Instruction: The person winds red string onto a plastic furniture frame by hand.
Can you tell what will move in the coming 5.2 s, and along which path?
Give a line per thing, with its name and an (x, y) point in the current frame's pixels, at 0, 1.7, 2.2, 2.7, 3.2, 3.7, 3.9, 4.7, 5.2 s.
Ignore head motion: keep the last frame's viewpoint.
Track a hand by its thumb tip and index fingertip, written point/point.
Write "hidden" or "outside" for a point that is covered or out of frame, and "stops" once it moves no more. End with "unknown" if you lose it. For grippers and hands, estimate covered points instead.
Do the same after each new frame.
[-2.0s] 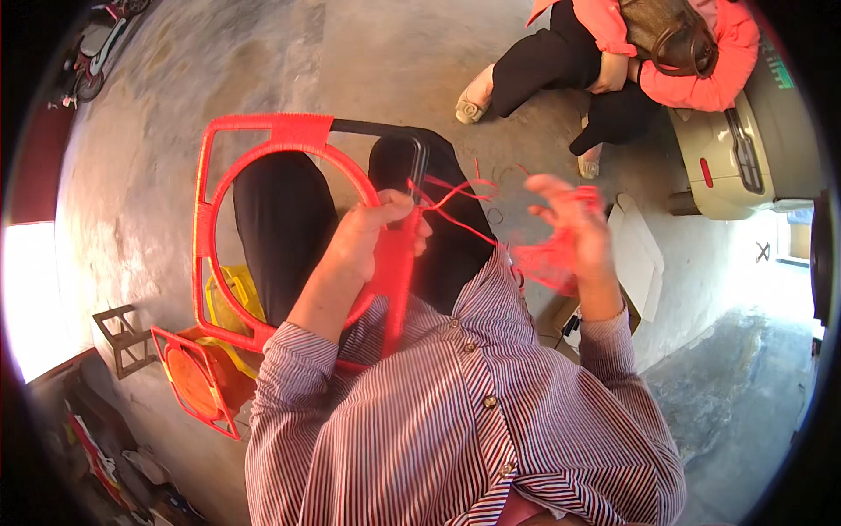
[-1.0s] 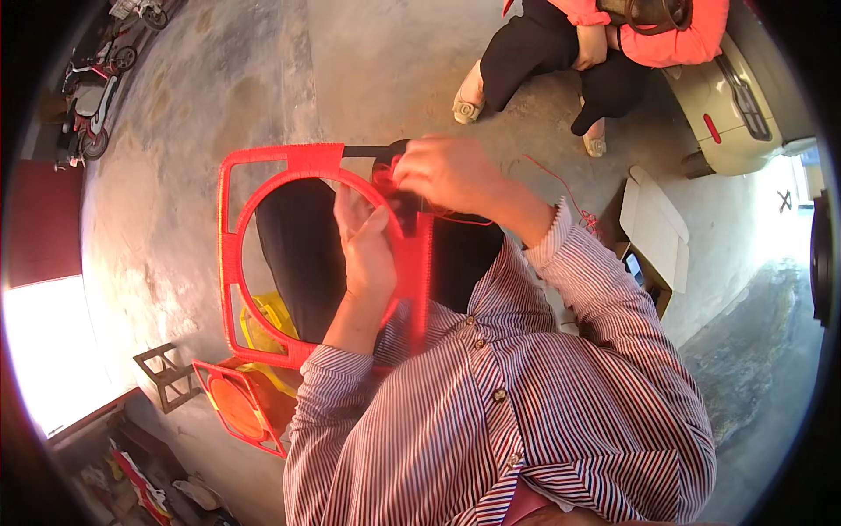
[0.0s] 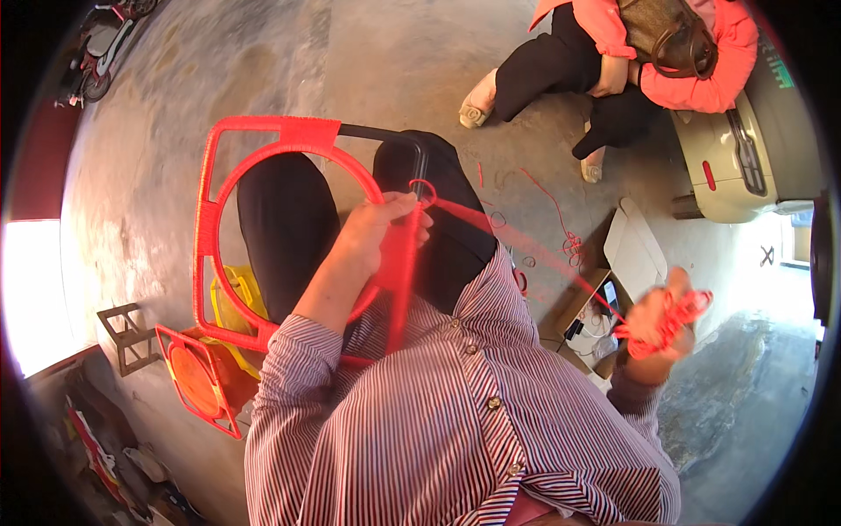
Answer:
bundle of red string: (664, 322) (578, 284) (443, 131) (416, 173) (608, 297) (478, 272) (444, 213) (449, 178) (547, 222)
left hand: (410, 192)/(419, 203) (398, 188)/(407, 192) (382, 190)/(370, 163) (386, 186)/(416, 177) (416, 193)/(426, 203) (405, 202)/(413, 209) (412, 211)/(420, 220) (428, 215)/(432, 223) (415, 204)/(416, 213)
right hand: (679, 326)/(676, 303) (582, 267)/(575, 263) (471, 156)/(466, 147) (444, 201)/(450, 187) (623, 302)/(614, 274) (491, 270)/(479, 246) (449, 223)/(436, 185) (471, 183)/(479, 170) (553, 221)/(544, 205)

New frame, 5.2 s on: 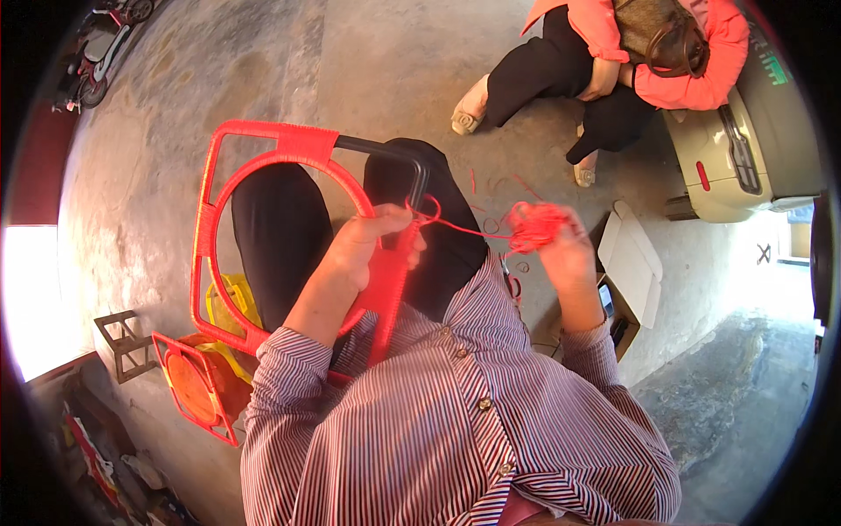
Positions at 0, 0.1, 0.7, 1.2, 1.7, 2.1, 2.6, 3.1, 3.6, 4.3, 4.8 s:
red string-wrapped frame with ring: (302, 246) (302, 247) (303, 248) (304, 241) (303, 243) (292, 250) (309, 243) (302, 239) (315, 229) (311, 236) (312, 236)
bundle of red string: (539, 227) (582, 243) (443, 147) (418, 169) (514, 249) (685, 260) (407, 192) (390, 181) (403, 179) (390, 186) (391, 185)
left hand: (406, 213)/(407, 221) (403, 210)/(405, 218) (377, 203)/(370, 180) (385, 198)/(413, 195) (413, 210)/(419, 222) (392, 202)/(402, 210) (416, 221)/(416, 227) (409, 230)/(420, 231) (422, 218)/(431, 216) stops
right hand: (544, 226)/(535, 211) (582, 226)/(568, 218) (470, 157)/(471, 152) (464, 216)/(465, 190) (558, 271)/(541, 254) (708, 267)/(695, 255) (441, 209)/(434, 172) (412, 198)/(409, 182) (416, 195)/(415, 180) (413, 197)/(411, 184) (413, 197)/(409, 185)

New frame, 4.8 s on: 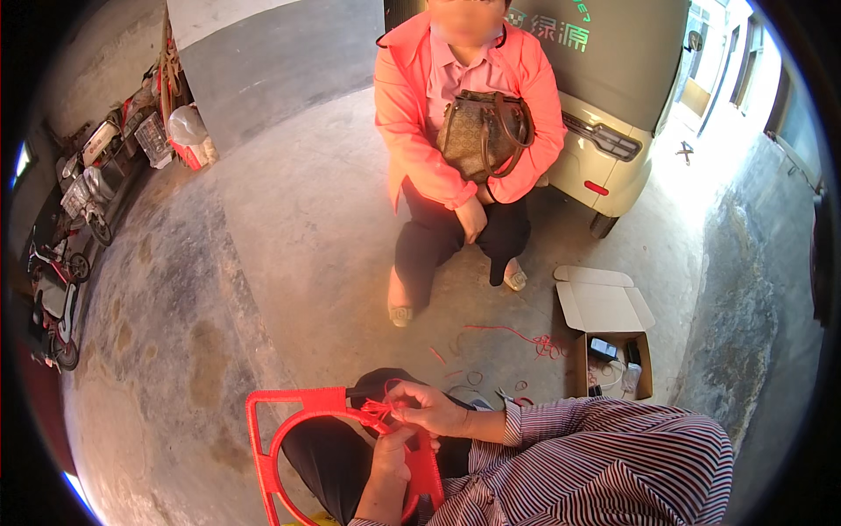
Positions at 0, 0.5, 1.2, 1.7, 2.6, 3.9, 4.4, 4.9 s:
bundle of red string: (377, 413) (376, 412) (377, 412) (376, 412) (375, 414) (387, 397) (479, 408) (545, 400)
left hand: (413, 424)/(418, 417) (412, 424)/(417, 417) (414, 425)/(417, 417) (413, 426)/(417, 417) (411, 422)/(417, 421) (407, 418)/(414, 417) (396, 420)/(405, 419) (391, 424)/(397, 423)
right hand: (398, 413)/(390, 404) (398, 413)/(390, 405) (398, 412)/(389, 403) (397, 411)/(389, 403) (397, 412)/(388, 403) (401, 398)/(393, 391) (497, 400)/(485, 395) (548, 387)/(547, 388)

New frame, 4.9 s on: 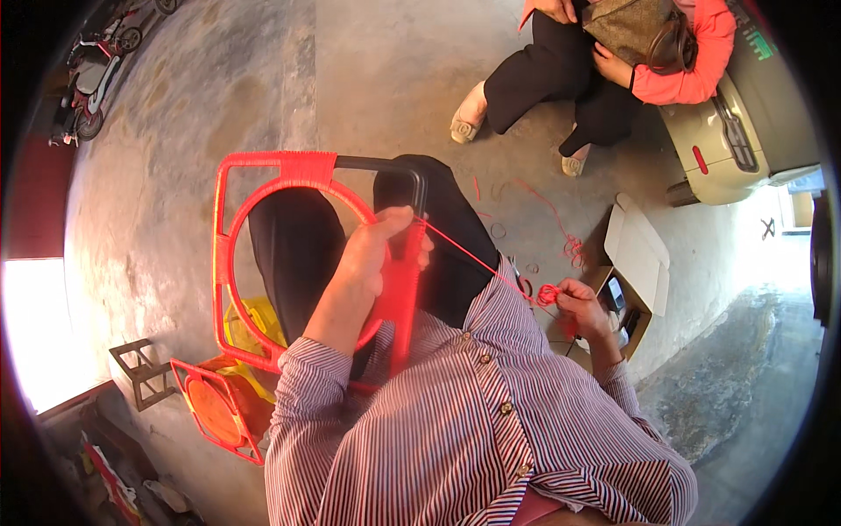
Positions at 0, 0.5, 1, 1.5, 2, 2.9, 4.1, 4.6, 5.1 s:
bundle of red string: (553, 295) (420, 178) (422, 179) (561, 240) (681, 278) (420, 184) (565, 257) (435, 197) (461, 200)
left hand: (408, 216)/(414, 220) (378, 211)/(368, 186) (389, 206)/(421, 205) (423, 220)/(432, 229) (401, 199)/(411, 212) (423, 226)/(427, 230) (407, 211)/(416, 213) (382, 207)/(396, 191) (406, 213)/(421, 212)
right hand: (564, 284)/(562, 284) (442, 188)/(445, 177) (477, 210)/(481, 188) (567, 247)/(569, 238) (698, 269)/(694, 272) (429, 202)/(426, 193) (565, 240)/(558, 238) (434, 189)/(435, 180) (480, 216)/(487, 209)

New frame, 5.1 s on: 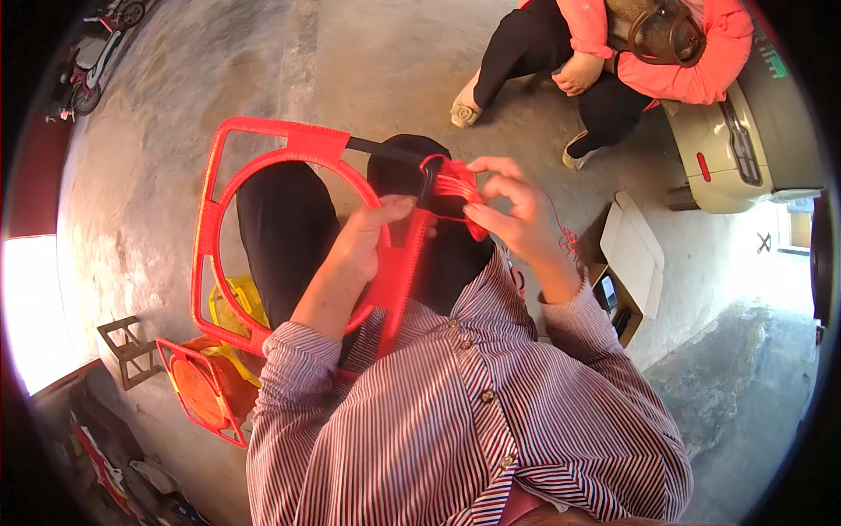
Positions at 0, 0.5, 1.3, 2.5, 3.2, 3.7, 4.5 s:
bundle of red string: (459, 188) (645, 356) (415, 164) (396, 186) (414, 164) (518, 231) (444, 229)
left hand: (399, 197)/(415, 197) (408, 189)/(413, 203) (419, 204)/(424, 210) (373, 188)/(366, 160) (383, 190)/(417, 195) (402, 200)/(426, 193) (404, 199)/(421, 198)
right hand: (477, 206)/(484, 199) (675, 360)/(658, 346) (426, 181)/(415, 165) (412, 188)/(414, 168) (470, 198)/(468, 176) (560, 229)/(556, 222) (444, 230)/(436, 195)

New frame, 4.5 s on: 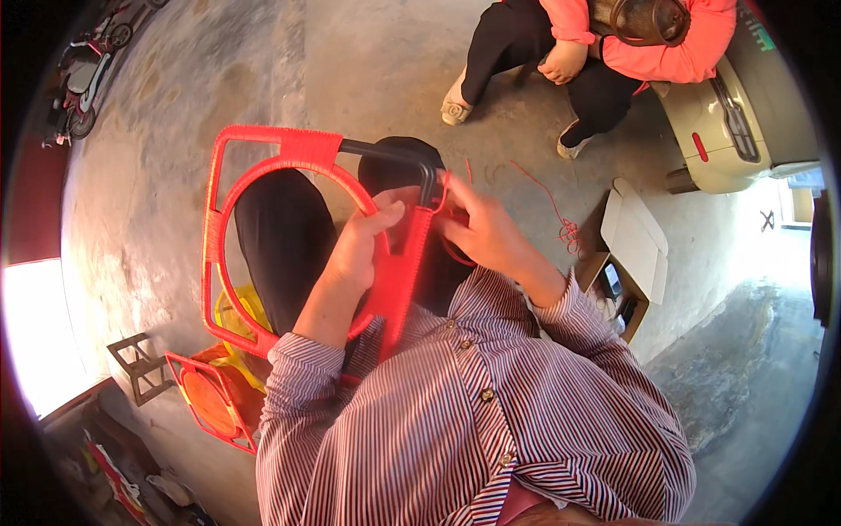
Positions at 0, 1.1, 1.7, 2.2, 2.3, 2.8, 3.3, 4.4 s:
bundle of red string: (439, 226) (565, 246) (425, 169) (395, 161) (396, 159) (570, 303) (440, 258) (619, 229)
left hand: (397, 199)/(414, 197) (397, 202)/(413, 197) (363, 198)/(372, 179) (366, 191)/(411, 195) (370, 192)/(413, 198) (398, 204)/(417, 189) (393, 199)/(420, 192) (391, 202)/(415, 186)
right hand: (439, 227)/(429, 193) (584, 228)/(567, 233) (452, 173)/(445, 151) (438, 206)/(445, 185) (433, 205)/(437, 189) (606, 275)/(588, 270) (468, 255)/(461, 241) (624, 219)/(615, 220)

